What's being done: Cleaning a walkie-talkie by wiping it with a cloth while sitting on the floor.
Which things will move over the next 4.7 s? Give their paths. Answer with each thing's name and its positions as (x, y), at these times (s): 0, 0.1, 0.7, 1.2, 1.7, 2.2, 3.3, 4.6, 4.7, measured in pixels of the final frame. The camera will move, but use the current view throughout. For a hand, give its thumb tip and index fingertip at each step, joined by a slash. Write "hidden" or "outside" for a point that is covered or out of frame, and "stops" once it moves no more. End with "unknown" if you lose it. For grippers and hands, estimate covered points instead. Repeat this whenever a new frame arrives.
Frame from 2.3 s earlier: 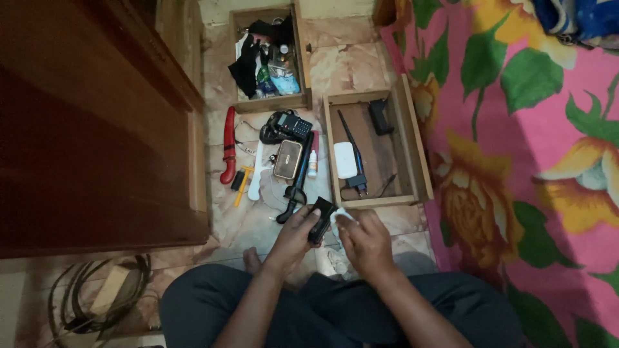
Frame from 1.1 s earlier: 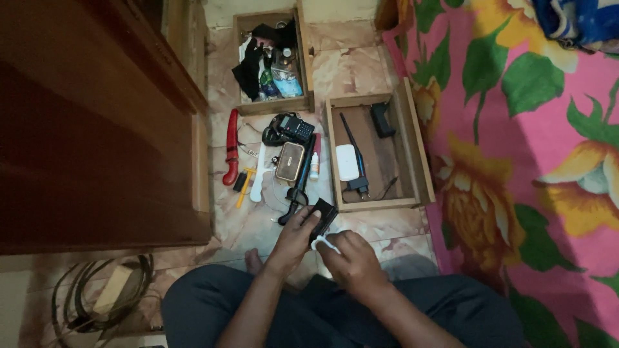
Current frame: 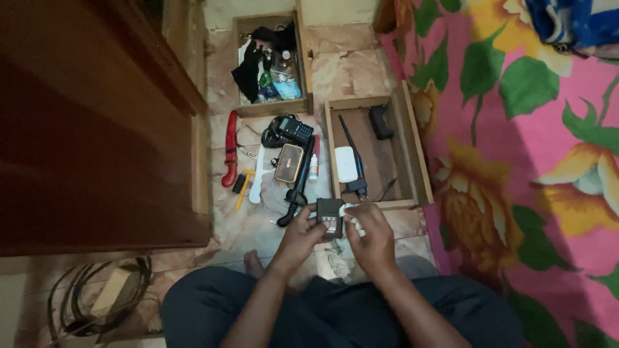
black battery pack: (330, 217) (329, 216) (332, 213) (335, 215) (335, 216) (337, 217) (335, 222) (330, 206) (335, 198)
white wiping cloth: (349, 213) (348, 217) (342, 214) (343, 217) (345, 216) (343, 219) (354, 211) (358, 222) (365, 213)
left hand: (328, 222)/(327, 207) (328, 222)/(328, 206) (326, 220)/(333, 206) (327, 217)/(335, 205) (326, 219)/(334, 207) (330, 220)/(339, 209) (325, 218)/(334, 209) (327, 211)/(316, 189) (326, 211)/(308, 185)
right hand: (349, 219)/(345, 211) (349, 224)/(343, 214) (344, 223)/(340, 219) (344, 227)/(339, 220) (346, 225)/(341, 218) (343, 226)/(337, 218) (355, 222)/(350, 215) (344, 215)/(344, 213) (352, 205)/(351, 206)

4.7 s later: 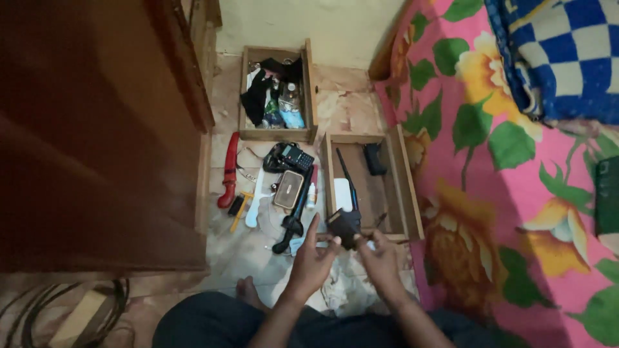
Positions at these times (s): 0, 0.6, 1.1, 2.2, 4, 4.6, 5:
black battery pack: (342, 228) (359, 169) (360, 158) stops
white wiping cloth: (370, 245) (364, 190) (363, 180) hidden (372, 264) (379, 267) (374, 261)
black walkie-talkie: (298, 158) (298, 158) (298, 158) (305, 139) (363, 210) (356, 239) (315, 239)
left hand: (337, 240)/(317, 213) (341, 245)/(327, 218) (343, 249)/(330, 222) (341, 241)/(330, 218) outside (377, 262)/(367, 234) (333, 250)/(323, 230)
right hand: (359, 236)/(356, 237) (368, 170)/(366, 175) (369, 167)/(366, 170) (307, 152)/(309, 136) (371, 232)/(361, 225) (358, 269)/(353, 249) (361, 270)/(369, 233)

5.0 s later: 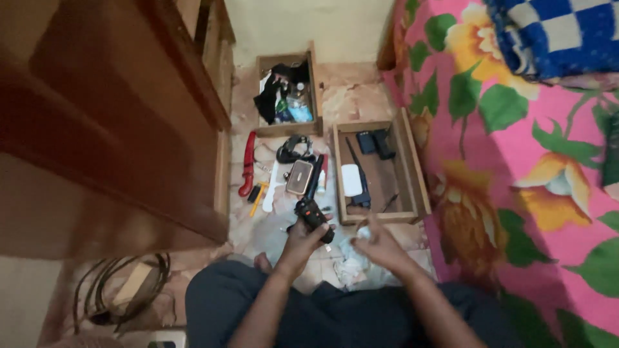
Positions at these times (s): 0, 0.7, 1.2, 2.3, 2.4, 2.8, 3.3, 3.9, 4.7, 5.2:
white wiping cloth: (363, 233) (383, 222) (355, 236) (355, 237) (356, 242) (374, 229) (364, 243) (367, 248) (361, 245) (367, 240)
black walkie-talkie: (313, 218) (334, 235) (337, 241) (338, 242) (338, 243) (337, 244) (337, 247) (339, 251) (333, 241) (335, 241)
left hand: (328, 227)/(321, 211) (341, 251)/(342, 220) (349, 252)/(347, 225) (343, 252)/(347, 218) (343, 254)/(346, 220) (349, 254)/(342, 227) (349, 258)/(347, 233) (348, 264)/(348, 235) (347, 254)/(340, 227) (346, 252)/(342, 225)
right hand: (348, 240)/(360, 208) (389, 222)/(390, 210) (351, 238)/(350, 222) (359, 241)/(352, 228) (360, 242)/(351, 230) (376, 233)/(370, 223) (356, 249)/(349, 233) (355, 251)/(356, 246) (355, 242)/(347, 236) (353, 236)/(352, 232)

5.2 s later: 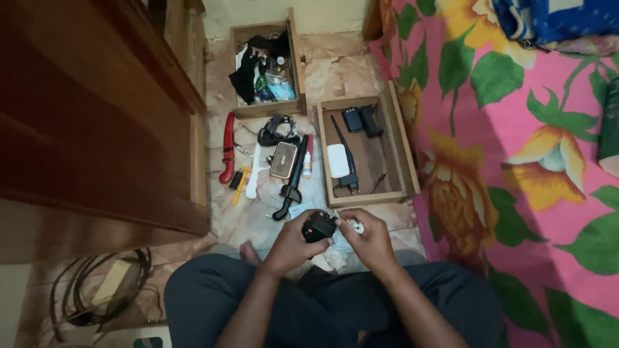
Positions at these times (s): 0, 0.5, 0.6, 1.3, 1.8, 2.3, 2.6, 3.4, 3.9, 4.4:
white wiping cloth: (353, 225) (352, 226) (353, 226) (337, 219) (337, 220) (340, 226) (341, 225) (338, 219) (351, 217) (347, 219)
left hand: (331, 239)/(327, 210) (332, 242)/(329, 215) (333, 242)/(330, 215) (328, 236)/(327, 215) (326, 234)/(327, 214) (327, 231)/(322, 207) (327, 230)/(324, 217) (327, 230)/(322, 198) (324, 236)/(320, 197) (328, 234)/(332, 207)
right hand: (338, 222)/(337, 217) (338, 227)/(332, 219) (340, 226)/(331, 218) (340, 232)/(330, 221) (342, 226)/(333, 218) (339, 223)/(332, 216) (338, 223)/(333, 216) (339, 223)/(332, 216) (347, 217)/(346, 208) (342, 220)/(337, 210)

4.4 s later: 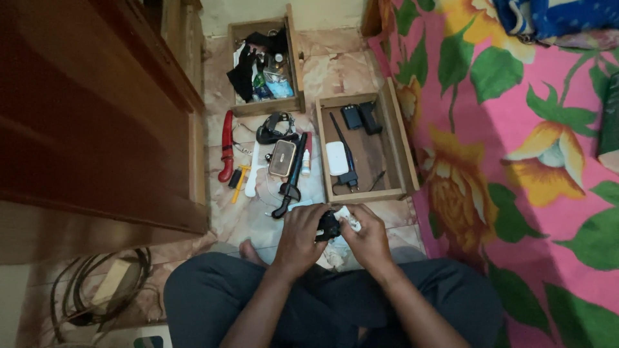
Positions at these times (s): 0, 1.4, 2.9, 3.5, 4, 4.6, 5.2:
white wiping cloth: (346, 217) (342, 225) (341, 242) (345, 241) (346, 240) (352, 242) (344, 242)
black walkie-talkie: (328, 226) (326, 228) (321, 238) (322, 240) (323, 237) (321, 228) (326, 230)
left hand: (328, 232)/(331, 205) (325, 234)/(330, 207) (331, 246)/(324, 209) (328, 255)/(332, 215) (329, 252)/(333, 212) (327, 236)/(320, 206) (323, 233)/(324, 210)
right hand: (341, 218)/(336, 208) (341, 221)/(338, 216) (322, 254)/(322, 225) (334, 247)/(329, 233) (339, 246)/(331, 230) (335, 244)/(337, 207) (326, 245)/(330, 210)

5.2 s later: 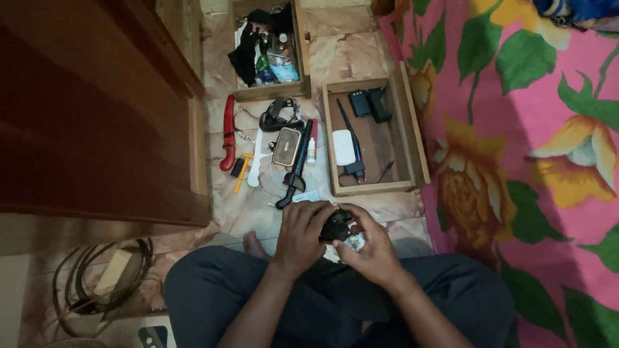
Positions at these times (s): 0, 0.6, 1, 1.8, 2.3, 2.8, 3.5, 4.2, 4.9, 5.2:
white wiping cloth: (355, 240) (372, 230) (370, 231) (370, 228) (371, 228) (372, 227) (373, 247) (371, 249) (361, 231) (362, 230)
left hand: (331, 228)/(333, 205) (333, 233)/(335, 202) (332, 233)/(336, 205) (330, 231)/(331, 202) (331, 234)/(332, 204) (332, 241)/(332, 207) (326, 237)/(325, 203) (325, 232)/(338, 204) (338, 228)/(332, 214) (336, 228)/(326, 218)
right hand: (335, 243)/(340, 206) (353, 227)/(349, 201) (354, 230)/(346, 206) (350, 227)/(349, 196) (350, 228)/(344, 211) (349, 227)/(346, 211) (360, 226)/(349, 206) (357, 235)/(354, 208) (338, 230)/(352, 206) (346, 222)/(350, 203)

